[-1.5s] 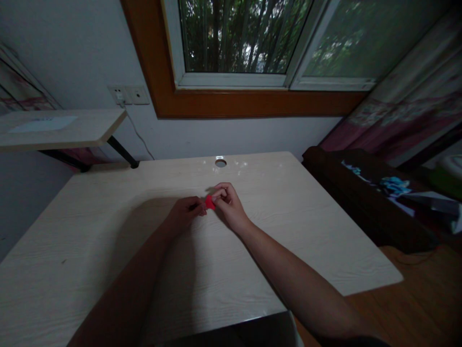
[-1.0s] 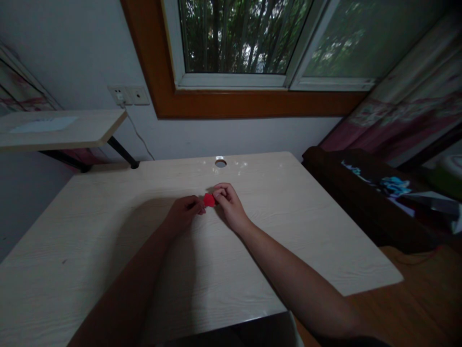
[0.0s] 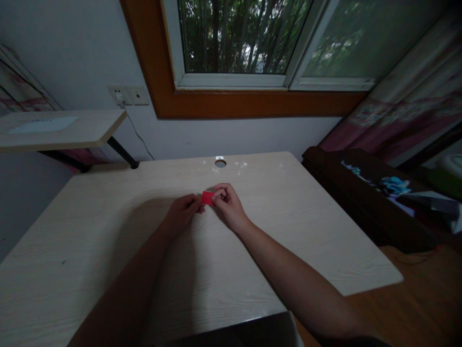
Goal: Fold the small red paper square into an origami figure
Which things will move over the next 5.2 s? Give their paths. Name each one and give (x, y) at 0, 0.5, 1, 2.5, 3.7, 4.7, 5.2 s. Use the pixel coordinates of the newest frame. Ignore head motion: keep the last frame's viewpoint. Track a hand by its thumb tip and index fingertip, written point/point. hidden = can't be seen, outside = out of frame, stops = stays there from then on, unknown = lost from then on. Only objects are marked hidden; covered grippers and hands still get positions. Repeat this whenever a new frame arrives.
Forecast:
left hand: (201, 201)/(202, 209) (201, 201)/(201, 208) (203, 202)/(202, 208) (199, 199)/(200, 203) (201, 200)/(201, 201) (202, 202)/(202, 202) (197, 200)/(198, 199)
right hand: (213, 199)/(216, 189) (212, 198)/(215, 190) (209, 201)/(211, 192) (206, 202)/(206, 201) (211, 201)/(208, 202) (211, 200)/(207, 202) (214, 196)/(212, 198)

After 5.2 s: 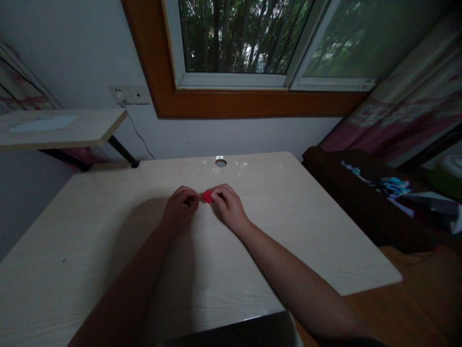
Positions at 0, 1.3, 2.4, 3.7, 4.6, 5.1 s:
left hand: (197, 199)/(198, 199) (203, 203)/(201, 192) (204, 203)/(204, 206) (203, 201)/(203, 202) (197, 197)/(196, 200) (198, 197)/(198, 199)
right hand: (214, 195)/(211, 197) (210, 199)/(212, 189) (207, 205)/(209, 194) (210, 200)/(214, 191) (212, 198)/(217, 192) (209, 200)/(209, 193)

